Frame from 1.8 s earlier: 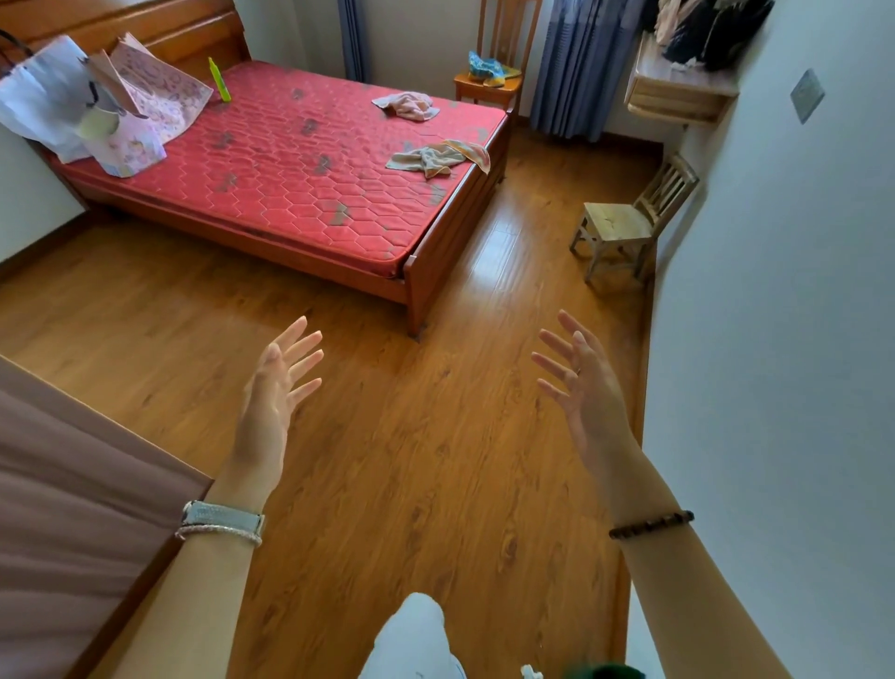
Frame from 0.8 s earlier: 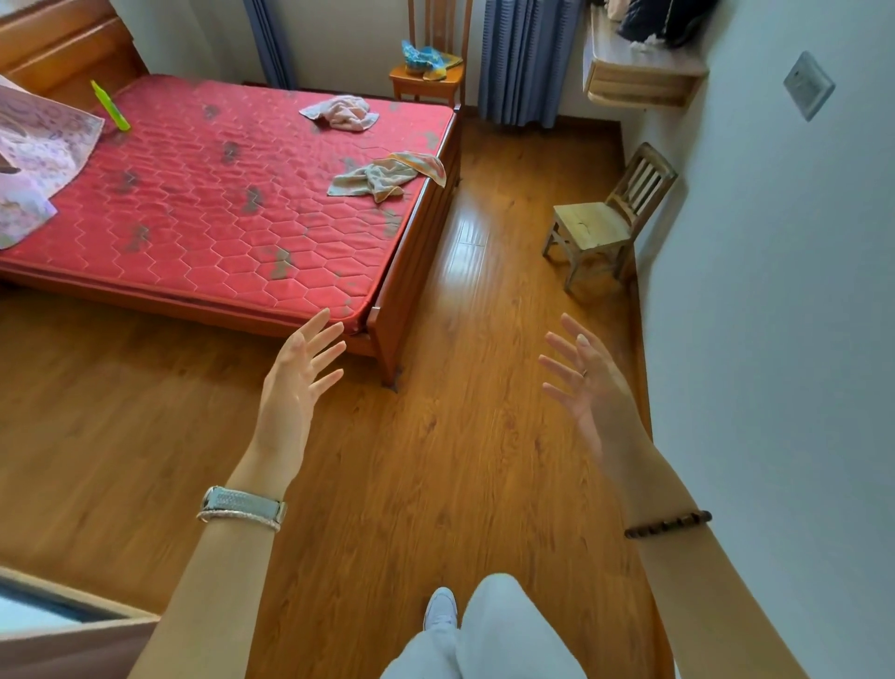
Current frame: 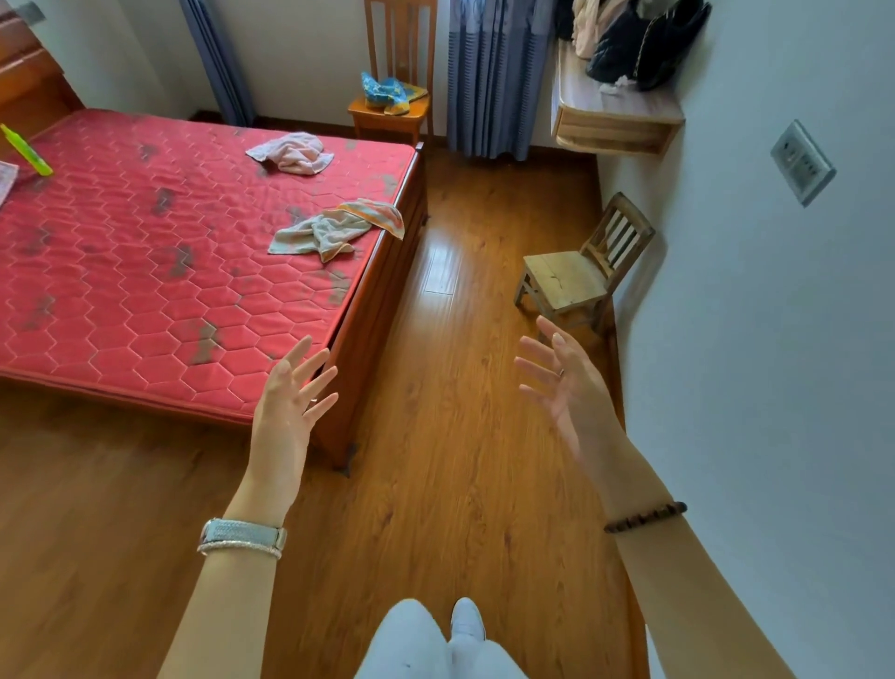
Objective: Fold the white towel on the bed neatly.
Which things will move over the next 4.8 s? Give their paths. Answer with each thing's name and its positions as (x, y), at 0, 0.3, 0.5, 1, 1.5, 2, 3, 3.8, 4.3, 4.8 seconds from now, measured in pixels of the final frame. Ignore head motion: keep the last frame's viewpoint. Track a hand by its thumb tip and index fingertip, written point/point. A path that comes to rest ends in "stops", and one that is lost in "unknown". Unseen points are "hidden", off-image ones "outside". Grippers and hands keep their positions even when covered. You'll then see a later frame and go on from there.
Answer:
left hand: (288, 357)/(312, 337) (301, 292)/(319, 277) (302, 241)/(319, 231) (296, 142)/(309, 142) (336, 92)/(342, 94) (345, 50)/(347, 56) (302, 24)/(303, 31) (307, 101)/(308, 108) (331, 188)/(330, 189) (350, 206)/(346, 209)
right hand: (547, 330)/(533, 318) (523, 268)/(513, 267) (505, 224)/(497, 223) (471, 122)/(470, 135) (476, 77)/(469, 82) (461, 37)/(453, 40) outside/(376, 1) (348, 63)/(342, 68) (353, 142)/(350, 146) (363, 185)/(365, 188)

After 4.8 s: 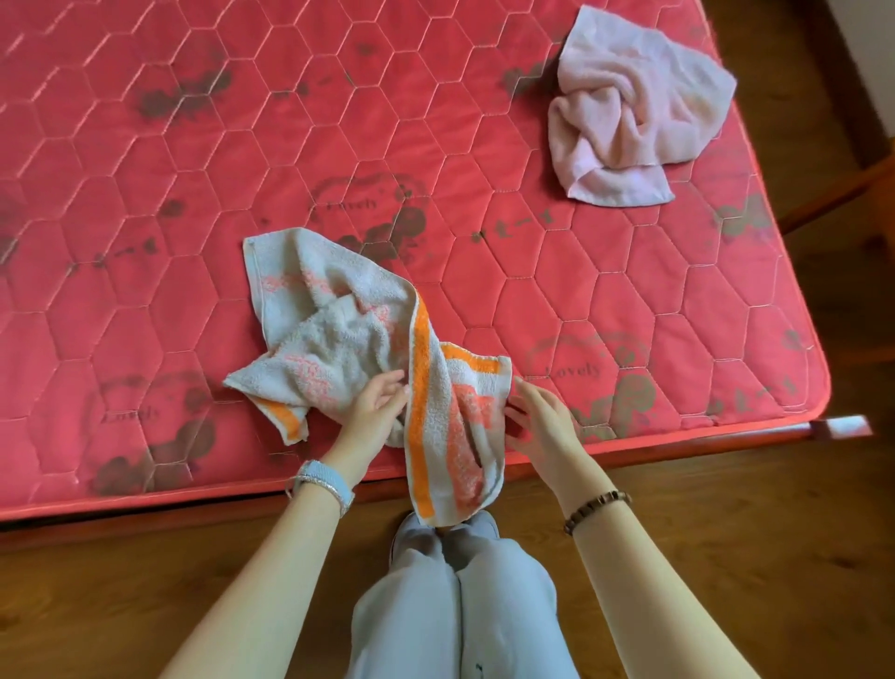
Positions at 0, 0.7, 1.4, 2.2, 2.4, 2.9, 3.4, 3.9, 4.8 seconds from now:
white towel with orange stripes: (380, 350) (384, 340) outside outside outside outside outside outside hidden
left hand: (409, 387)/(409, 372) (369, 299)/(372, 293) unknown
right hand: (511, 383)/(505, 392) (471, 353)/(463, 342) outside unknown

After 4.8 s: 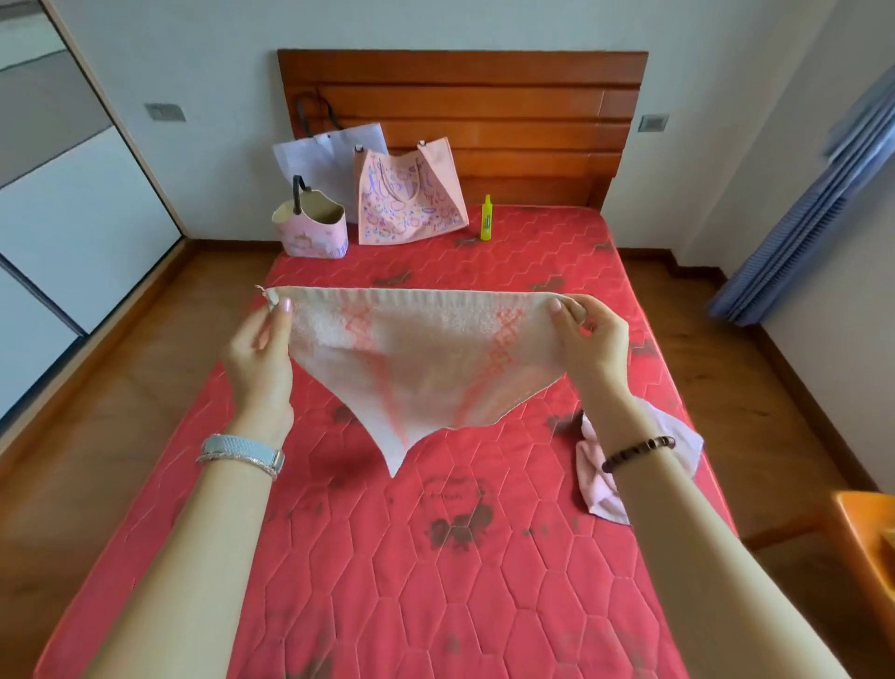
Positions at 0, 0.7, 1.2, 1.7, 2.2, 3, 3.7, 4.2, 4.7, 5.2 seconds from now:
white towel with orange stripes: (420, 357) (440, 585) (437, 590) (437, 591) (438, 582) (441, 560) stops
left hand: (286, 301)/(293, 293) (347, 575)/(348, 587) (355, 611)/(360, 627) (367, 588)/(366, 589) (374, 563)/(372, 564) (378, 489)/(377, 478) (379, 541)/(375, 537) (369, 546)/(366, 545) (371, 597)/(370, 614) (372, 622)/(365, 628)
right hand: (557, 304)/(549, 308) (533, 556)/(532, 558) (507, 578)/(506, 581) (496, 557)/(498, 561) (496, 542)/(501, 535) (488, 475)/(484, 464) (505, 525)/(503, 516) (504, 521)/(508, 516) (516, 587)/(520, 582) (523, 609)/(528, 603)

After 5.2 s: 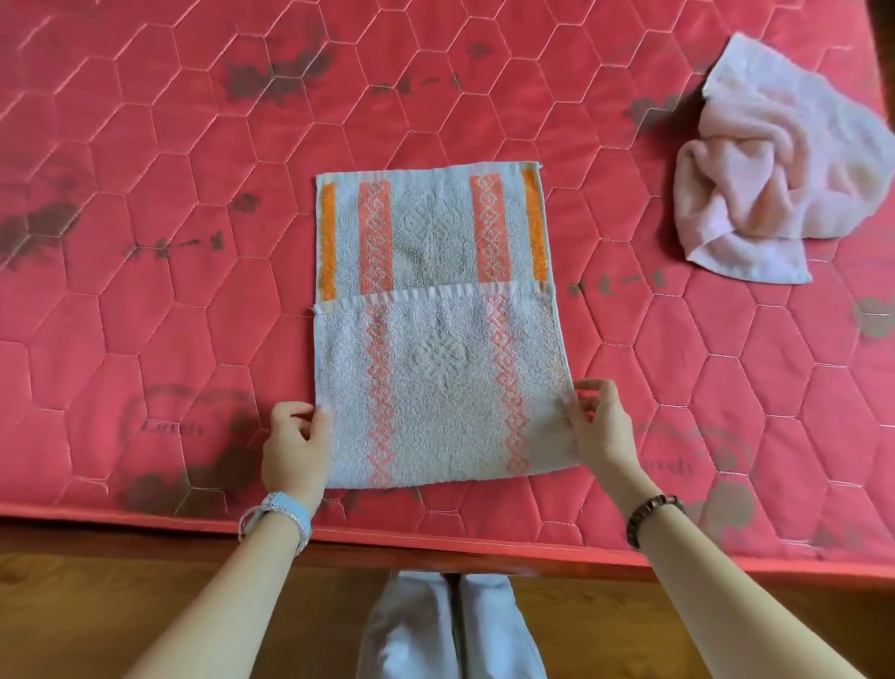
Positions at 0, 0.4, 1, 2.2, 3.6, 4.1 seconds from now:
white towel with orange stripes: (438, 326) (439, 326) (438, 327) (439, 317) (439, 348) (441, 383)
left hand: (322, 406)/(312, 412) (440, 404)/(443, 360) (381, 410)/(359, 362) (406, 239)/(383, 201) (307, 267)/(302, 254) (317, 410)/(326, 395)
right hand: (567, 396)/(575, 387) (462, 403)/(457, 365) (500, 402)/(519, 356) (467, 240)/(476, 196) (556, 249)/(560, 246) (576, 393)/(555, 371)

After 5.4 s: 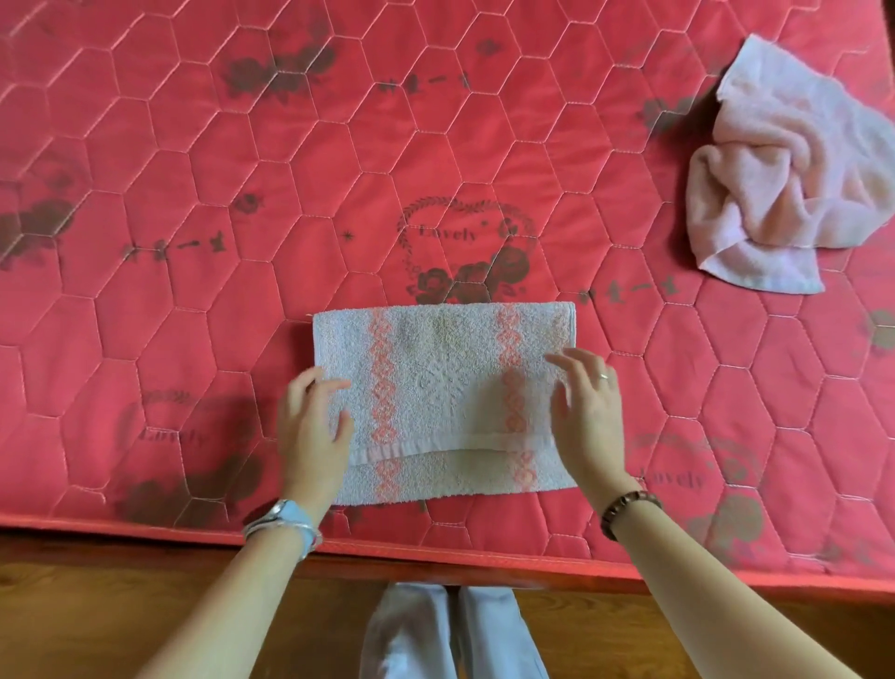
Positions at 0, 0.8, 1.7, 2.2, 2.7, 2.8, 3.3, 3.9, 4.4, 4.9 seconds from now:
white towel with orange stripes: (446, 400) (451, 391) (453, 390) (496, 377) (523, 386) (527, 386) (523, 393) (518, 381) (518, 385) (510, 379)
left hand: (341, 416)/(346, 388) (408, 345)/(388, 300) (340, 400)/(325, 382) (482, 399)/(476, 329) (475, 386)/(476, 343) (472, 361)/(467, 323) (476, 305)/(463, 307) (472, 295)/(457, 288) (506, 345)/(497, 301) (508, 412)/(489, 353)
right hand: (568, 388)/(555, 358) (505, 336)/(521, 291) (408, 380)/(432, 352) (452, 326)/(459, 338) (569, 347)/(575, 354) (563, 360)/(577, 369) (565, 407)/(593, 419) (565, 286)/(576, 290) (518, 331)/(525, 286) (525, 400)/(537, 353)

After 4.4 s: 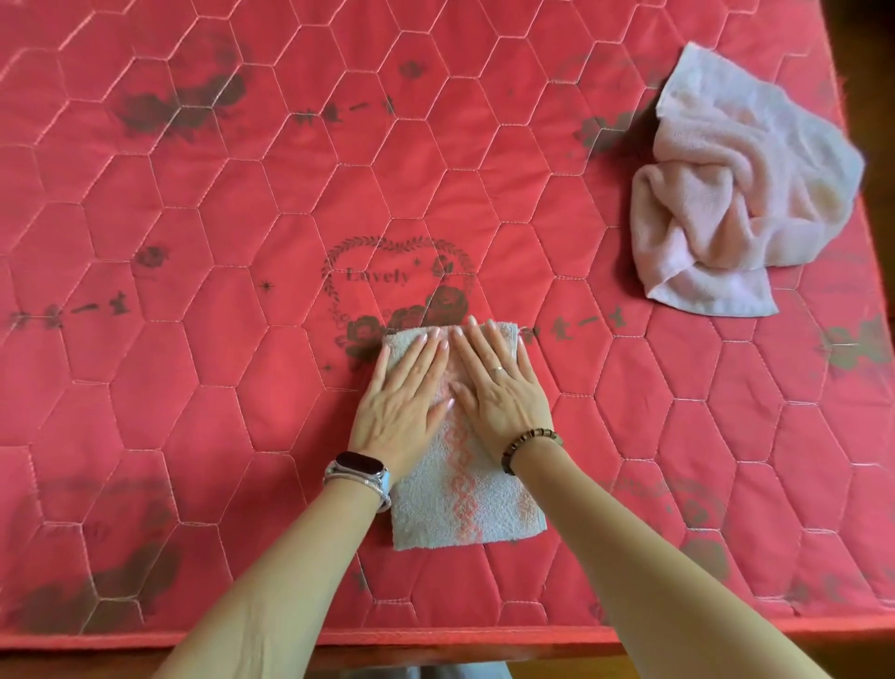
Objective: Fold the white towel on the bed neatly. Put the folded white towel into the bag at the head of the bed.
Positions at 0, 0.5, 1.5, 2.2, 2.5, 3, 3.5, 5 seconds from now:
white towel with orange stripes: (460, 438) (452, 432) (472, 450) (465, 495) (464, 494) (460, 491) (459, 491) hidden
left hand: (446, 395)/(435, 345) (452, 469)/(429, 405) (452, 423)/(456, 382) (373, 516)/(435, 519) (420, 506)/(429, 500) (448, 505)/(441, 440) (429, 512)/(397, 439) unknown
right hand: (457, 380)/(462, 329) (468, 455)/(480, 402) (544, 382)/(474, 439) (500, 502)/(500, 468) (514, 494)/(536, 447) (477, 488)/(480, 434) (496, 503)/(520, 442) unknown

